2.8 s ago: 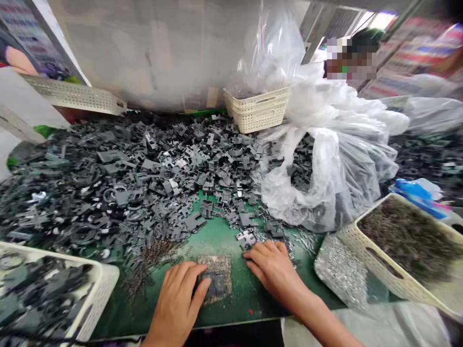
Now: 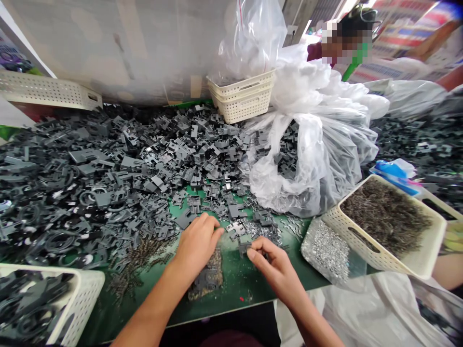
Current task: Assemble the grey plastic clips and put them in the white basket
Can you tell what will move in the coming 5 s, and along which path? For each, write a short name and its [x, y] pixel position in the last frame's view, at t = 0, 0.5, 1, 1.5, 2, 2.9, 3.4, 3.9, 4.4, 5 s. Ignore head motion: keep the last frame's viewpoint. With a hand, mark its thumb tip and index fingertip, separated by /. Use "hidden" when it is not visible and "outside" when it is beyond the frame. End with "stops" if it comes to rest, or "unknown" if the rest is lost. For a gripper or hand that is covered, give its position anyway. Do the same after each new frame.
grey plastic clip base: [205, 280] [204, 279] [204, 279] [205, 281] [203, 274] [200, 274] [199, 273] [198, 271] [196, 275] [197, 279]
small grey plastic insert: [245, 248] [228, 251] [215, 272] hidden hidden hidden hidden hidden hidden hidden
left hand: [220, 229]/[220, 233] [219, 253]/[221, 256] [197, 288]/[197, 258] [196, 287]/[203, 273] [198, 286]/[209, 278] [193, 288]/[210, 278] [192, 285]/[194, 267] [188, 285]/[189, 269] [170, 286]/[172, 274] [171, 261]/[180, 251]
right hand: [249, 250]/[252, 261] [234, 251]/[238, 261] [221, 270]/[227, 284] [214, 278]/[216, 286] [219, 270]/[219, 271] [218, 271]/[214, 274] [156, 255]/[159, 260] [106, 205]/[107, 209] [128, 208]/[123, 210] [172, 282]/[181, 268]

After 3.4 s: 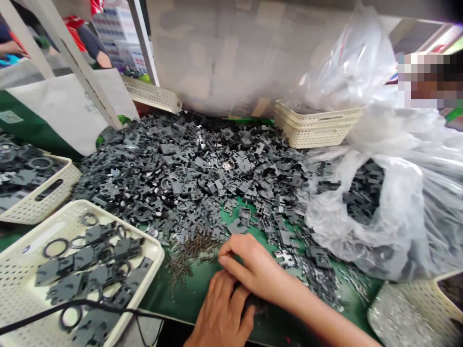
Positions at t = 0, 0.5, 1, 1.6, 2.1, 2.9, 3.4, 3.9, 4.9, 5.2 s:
grey plastic clip base: [251, 290] [252, 288] [252, 292] [251, 296] [249, 300] [257, 303] [257, 308] [260, 307] stops
grey plastic ring lever: hidden hidden hidden [238, 259] [250, 279] [244, 289] [248, 295] [248, 293] [254, 278] [257, 278]
left hand: [246, 301]/[248, 282] [240, 299]/[243, 283] [224, 291]/[227, 280] [237, 268]/[236, 260] [249, 300]/[243, 275] [245, 290]/[246, 281] [245, 295]/[250, 289] [245, 294]/[250, 290] [248, 294]/[245, 283] [237, 291]/[235, 275]
right hand: [222, 256]/[223, 262] [179, 194]/[177, 197] [199, 203]/[193, 203] [236, 289]/[244, 279] [266, 293]/[261, 280] [254, 295]/[244, 274] [264, 292]/[258, 282] [255, 289]/[258, 293] [280, 227]/[282, 226] [296, 230]/[289, 229]

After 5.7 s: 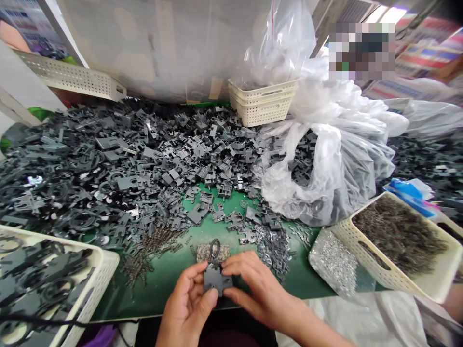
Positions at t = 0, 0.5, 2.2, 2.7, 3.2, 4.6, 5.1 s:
grey plastic clip base: [196, 215] [196, 215] [195, 214] [209, 262] [215, 271] stops
right hand: [227, 292]/[223, 279] [226, 282]/[225, 272] [205, 225]/[200, 224] [220, 252]/[223, 259] [268, 249]/[266, 252] [226, 259]/[224, 251] [226, 256]/[224, 259]

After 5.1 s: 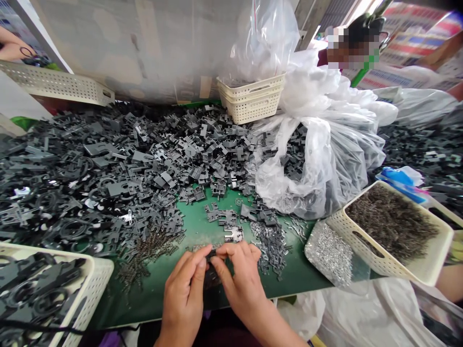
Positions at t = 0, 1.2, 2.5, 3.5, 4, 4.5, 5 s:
grey plastic clip base: [209, 272] [209, 272] [205, 269] [201, 271] [197, 267] [195, 273] [201, 270]
small grey plastic insert: [212, 254] [220, 254] [212, 266] hidden hidden hidden hidden
grey plastic ring lever: hidden hidden hidden hidden hidden [166, 234] [192, 254]
left hand: [202, 263]/[211, 248] [179, 255]/[182, 254] [201, 281]/[195, 259] [200, 281]/[206, 265] [192, 282]/[193, 267] [165, 242]/[168, 231] [198, 265]/[196, 257]
right hand: [218, 256]/[216, 259] [224, 256]/[226, 265] [216, 269]/[222, 279] [192, 248]/[197, 251] [116, 214]/[121, 210] [169, 236]/[173, 233] [213, 256]/[205, 248]

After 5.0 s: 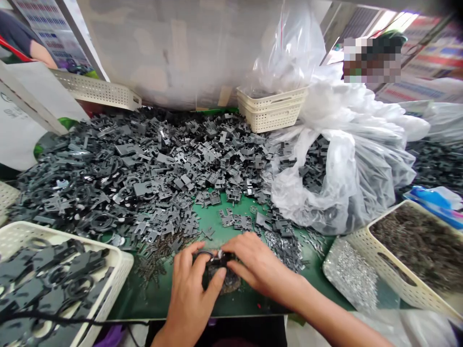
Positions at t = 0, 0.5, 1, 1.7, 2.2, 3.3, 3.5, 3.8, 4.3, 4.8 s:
grey plastic clip base: [221, 275] [221, 279] [227, 284] [227, 286] [227, 283] stops
grey plastic ring lever: [210, 257] [207, 275] [211, 274] [216, 276] [216, 275] [219, 275] [217, 275] [219, 275] [218, 274] [216, 269]
left hand: [215, 270]/[213, 261] [216, 284]/[214, 264] [218, 276]/[219, 266] [218, 276]/[221, 270] [218, 277]/[221, 271] [218, 278]/[221, 271] [219, 278]/[222, 269] stops
right hand: [230, 262]/[222, 253] [226, 278]/[219, 271] [224, 277]/[212, 269] [226, 271]/[228, 271] [225, 271]/[228, 273] [225, 268]/[230, 268] [226, 269]/[233, 267] [229, 273]/[233, 274] [228, 272]/[233, 272] [229, 273]/[229, 271]

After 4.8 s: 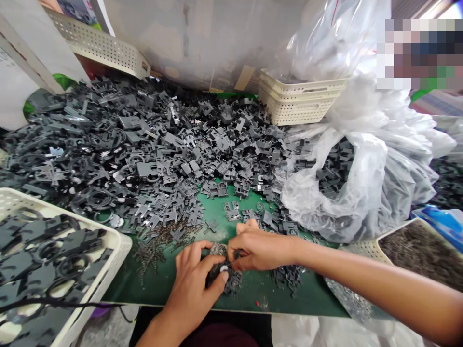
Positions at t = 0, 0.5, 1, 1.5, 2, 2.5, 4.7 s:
grey plastic ring lever: [220, 264] [221, 264] [221, 265] [222, 266] [223, 263] [229, 253] hidden
left hand: [221, 271]/[224, 262] [221, 272]/[225, 263] [221, 272]/[225, 265] [220, 272]/[225, 264] [219, 270]/[221, 264] [220, 269]/[210, 242] unknown
right hand: [234, 271]/[234, 268] [232, 267]/[237, 272] [234, 265]/[233, 266] [235, 262]/[235, 267] [229, 262]/[225, 253] [246, 205]/[246, 208] [210, 297]/[204, 300]

